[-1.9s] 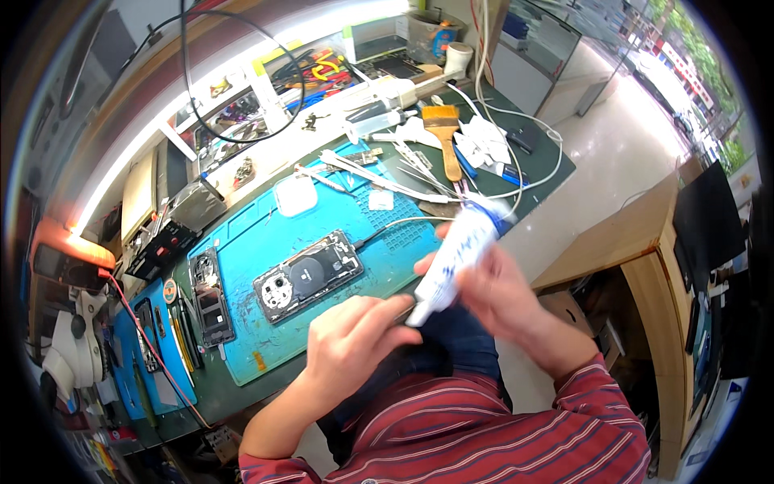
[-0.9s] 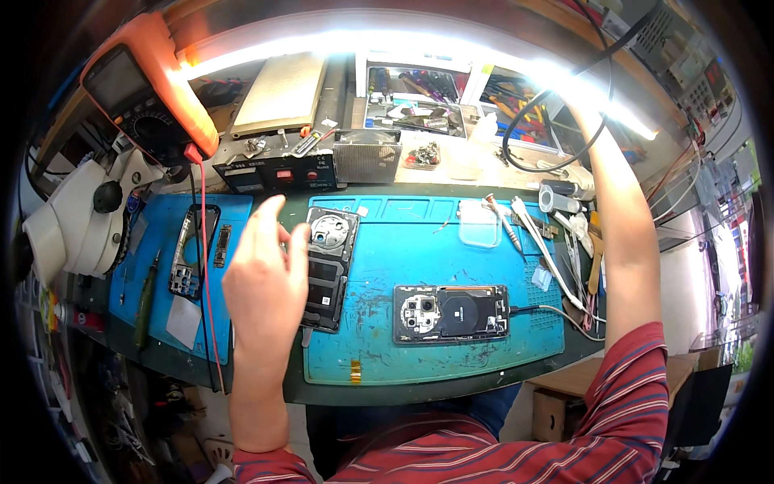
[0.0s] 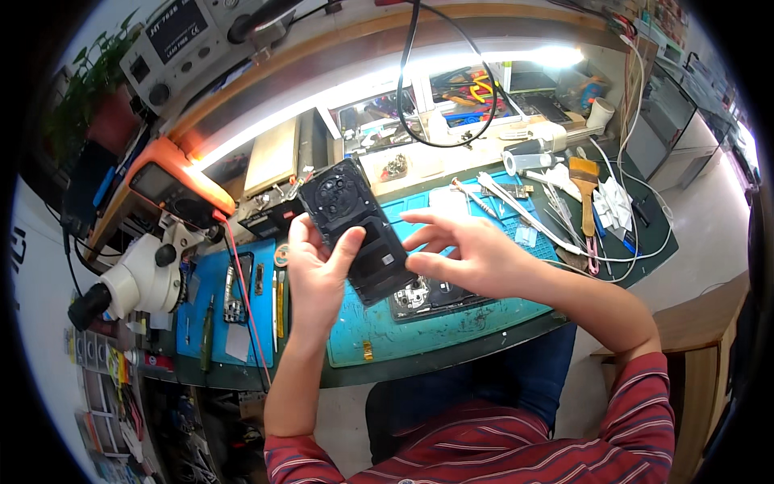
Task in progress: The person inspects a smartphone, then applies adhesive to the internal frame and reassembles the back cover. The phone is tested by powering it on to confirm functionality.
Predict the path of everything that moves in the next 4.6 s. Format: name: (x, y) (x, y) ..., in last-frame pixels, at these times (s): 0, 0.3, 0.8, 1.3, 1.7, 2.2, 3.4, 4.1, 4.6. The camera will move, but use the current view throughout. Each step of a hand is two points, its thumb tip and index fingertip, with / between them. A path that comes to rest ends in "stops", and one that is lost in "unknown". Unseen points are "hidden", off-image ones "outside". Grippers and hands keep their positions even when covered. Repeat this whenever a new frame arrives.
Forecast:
black phone back cover: (357, 232) (389, 221) (414, 233) (404, 230) (401, 236) (402, 241) (446, 241) (438, 289) (437, 289)
left hand: (355, 229)/(335, 209) (333, 226)/(338, 213) (345, 246)/(357, 236) (326, 236)/(343, 223) (334, 236)/(343, 227) (344, 246)/(344, 233) (336, 244)/(328, 217) (396, 334)/(387, 267) (395, 334)/(386, 266)
right hand: (419, 256)/(409, 223) (434, 216)/(415, 203) (451, 206)/(429, 212) (454, 206)/(408, 232) (445, 267)/(415, 229) (450, 267)/(416, 232) (489, 272)/(464, 229) (486, 308)/(456, 278) (483, 311)/(456, 278)

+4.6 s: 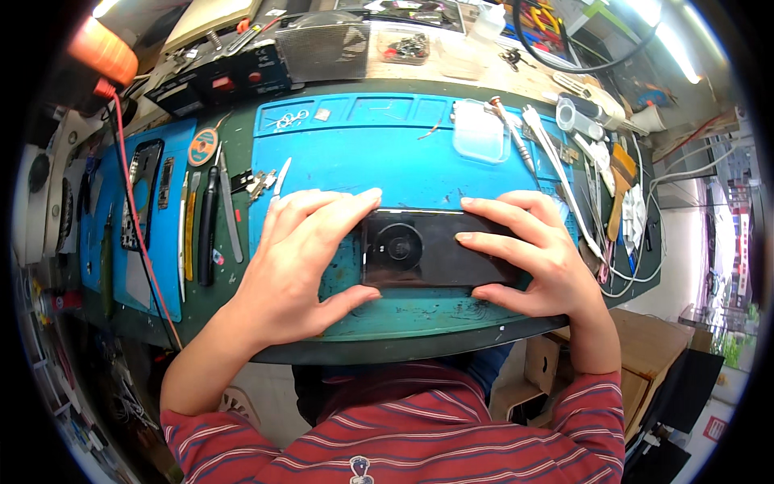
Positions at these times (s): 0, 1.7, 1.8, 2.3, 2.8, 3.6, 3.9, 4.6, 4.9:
black phone back cover: (440, 248) (438, 247) (439, 246) (439, 246) (440, 249) (446, 245) (448, 241) (459, 242) (468, 247)
black smartphone: (440, 252) (440, 252) (440, 252) (440, 252) (440, 252) (443, 246) (444, 242) (455, 242) (463, 247)
left hand: (358, 293)/(374, 196) (364, 287)/(373, 210) (362, 287)/(372, 219) (371, 300)/(384, 272) (373, 299)/(384, 273) (377, 304)/(413, 263) (394, 305)/(412, 258) (436, 274)/(464, 208) (462, 273)/(494, 210)
right hand: (485, 289)/(469, 240) (482, 295)/(467, 235) (482, 295)/(467, 235) (484, 296)/(463, 242) (484, 297)/(463, 245) (512, 309)/(522, 264) (498, 323)/(514, 268) (468, 335)/(498, 260) (464, 330)/(498, 254)

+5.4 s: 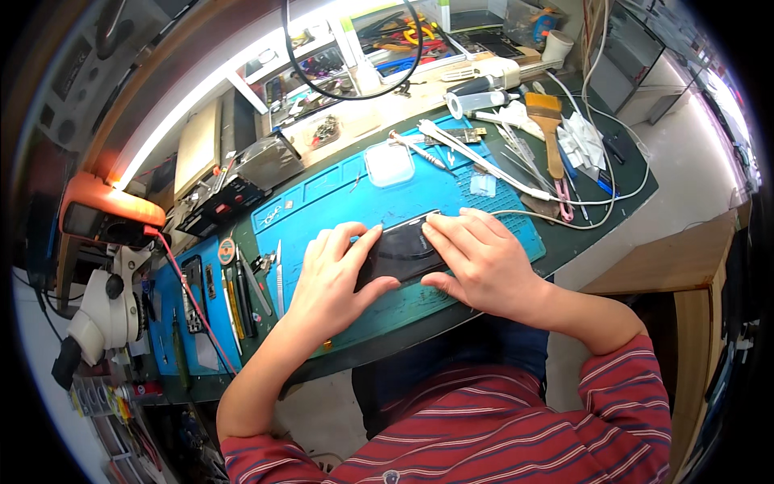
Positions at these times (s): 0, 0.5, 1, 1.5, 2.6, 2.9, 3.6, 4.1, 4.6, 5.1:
black smartphone: (397, 254) (390, 257) (391, 255) (392, 255) (403, 280) (352, 229) (344, 205) (343, 195) (354, 226) (364, 230)
white charging cable with black plug: (508, 212) (508, 212) (508, 212) (508, 212) (524, 271) (485, 295) (449, 295) (454, 310) (479, 328) (485, 336)
left hand: (389, 283)/(380, 230) (348, 295)/(336, 250) (355, 315)/(337, 280) (382, 345)/(352, 299) (381, 293)/(383, 276) (307, 240)/(307, 225) (318, 222)/(325, 201) (292, 210)/(321, 199) (280, 209)/(305, 196) (288, 212)/(309, 204)
right hand: (432, 282)/(436, 229) (434, 272)/(437, 226) (434, 273)/(439, 243) (436, 279)/(439, 257) (414, 212)/(412, 211) (371, 208)/(354, 218) (376, 196)/(354, 188) (368, 182)/(352, 177) (378, 208)/(359, 208) (378, 209)/(362, 216)

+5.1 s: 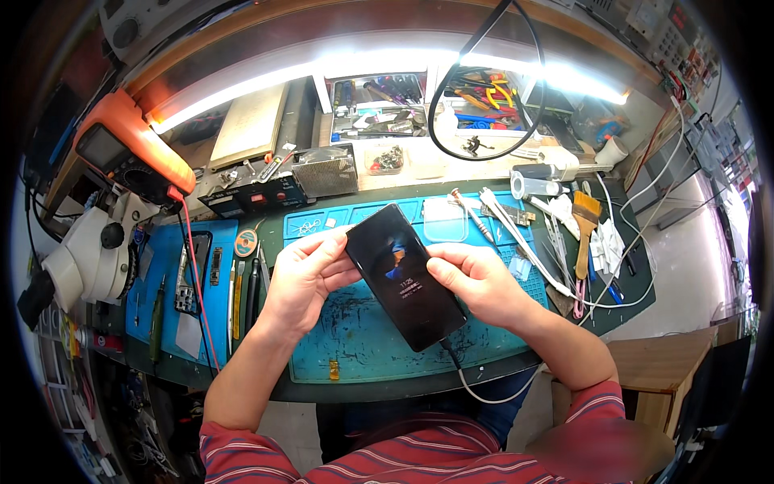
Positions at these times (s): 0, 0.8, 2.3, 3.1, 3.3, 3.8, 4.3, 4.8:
black smartphone: (405, 277) (399, 298) (411, 240) (403, 237) (403, 237) (409, 238) (394, 267) (393, 279)
white charging cable with black plug: (480, 399) (493, 402) (451, 369) (447, 363) (447, 363) (453, 368) (466, 385) (474, 392)
left hand: (337, 235)/(356, 232) (348, 241)/(363, 247) (401, 317)/(408, 314) (393, 316)/(400, 316) (392, 315)/(394, 321) (374, 290)/(376, 307) (354, 256)/(355, 227) (352, 253)/(345, 234)
right hand: (431, 265)/(408, 263) (421, 282)/(403, 283) (446, 241)/(422, 231) (441, 247)/(416, 226) (439, 247)/(415, 225) (439, 245)/(416, 224) (431, 266)/(403, 251) (425, 276)/(398, 261)

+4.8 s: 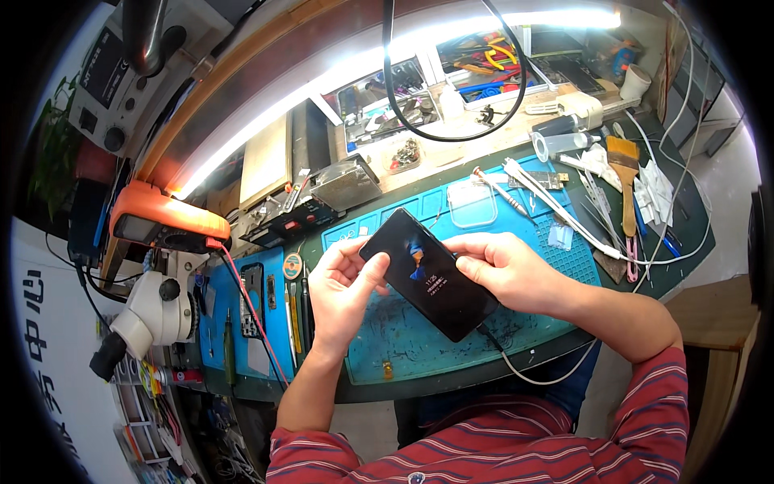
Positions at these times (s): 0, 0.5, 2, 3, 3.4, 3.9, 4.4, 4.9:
black smartphone: (428, 275) (431, 279) (427, 255) (428, 257) (430, 258) (428, 262) (429, 273) (428, 274)
white charging cable with black plug: (524, 379) (533, 382) (508, 365) (508, 367) (513, 369) (512, 370) (520, 378) (520, 378)
left hand: (383, 258)/(375, 240) (334, 240)/(363, 246) (383, 257)/(387, 231) (377, 256)/(389, 234) (391, 261)/(410, 255) (393, 265)/(404, 279) (355, 241)/(385, 238) (356, 248)/(377, 251)
right hand: (458, 266)/(431, 256) (460, 265)/(432, 261) (460, 249)/(436, 240) (460, 250)/(435, 240) (458, 253)/(438, 241) (460, 253)/(435, 242) (457, 261)/(432, 253) (456, 264)/(432, 255)

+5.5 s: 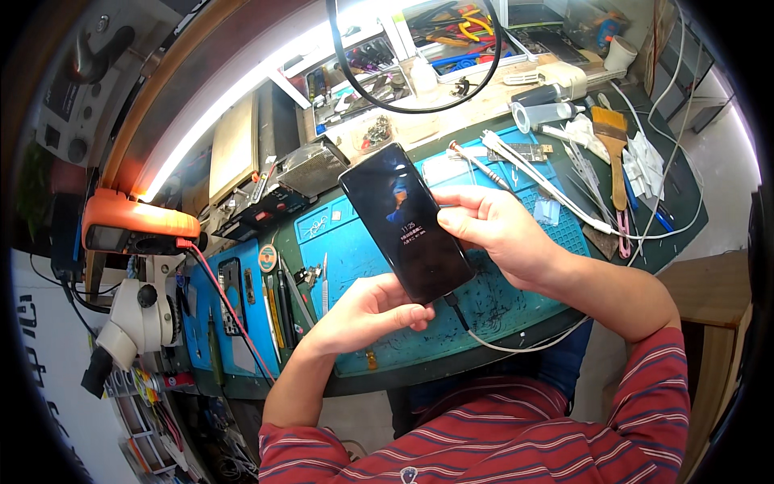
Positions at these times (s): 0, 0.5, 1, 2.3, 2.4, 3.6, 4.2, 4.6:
black smartphone: (406, 225) (406, 227) (408, 222) (403, 253) (403, 257) (403, 247) (407, 225) (403, 227)
white charging cable with black plug: (493, 347) (493, 348) (492, 346) (507, 361) (507, 361) (499, 357) (488, 346) (489, 347)
left hand: (423, 309)/(433, 298) (424, 306)/(429, 310) (423, 303)/(424, 319) (327, 231)/(350, 251) (325, 229)/(348, 248) (375, 251)/(373, 275) (421, 298)/(422, 289) (426, 307)/(420, 309)
right hand: (441, 218)/(416, 204) (441, 216)/(414, 205) (440, 216)/(418, 202) (432, 242)/(408, 230) (432, 245)/(408, 232) (434, 238)/(409, 226) (439, 217)/(417, 203) (437, 219)/(413, 207)

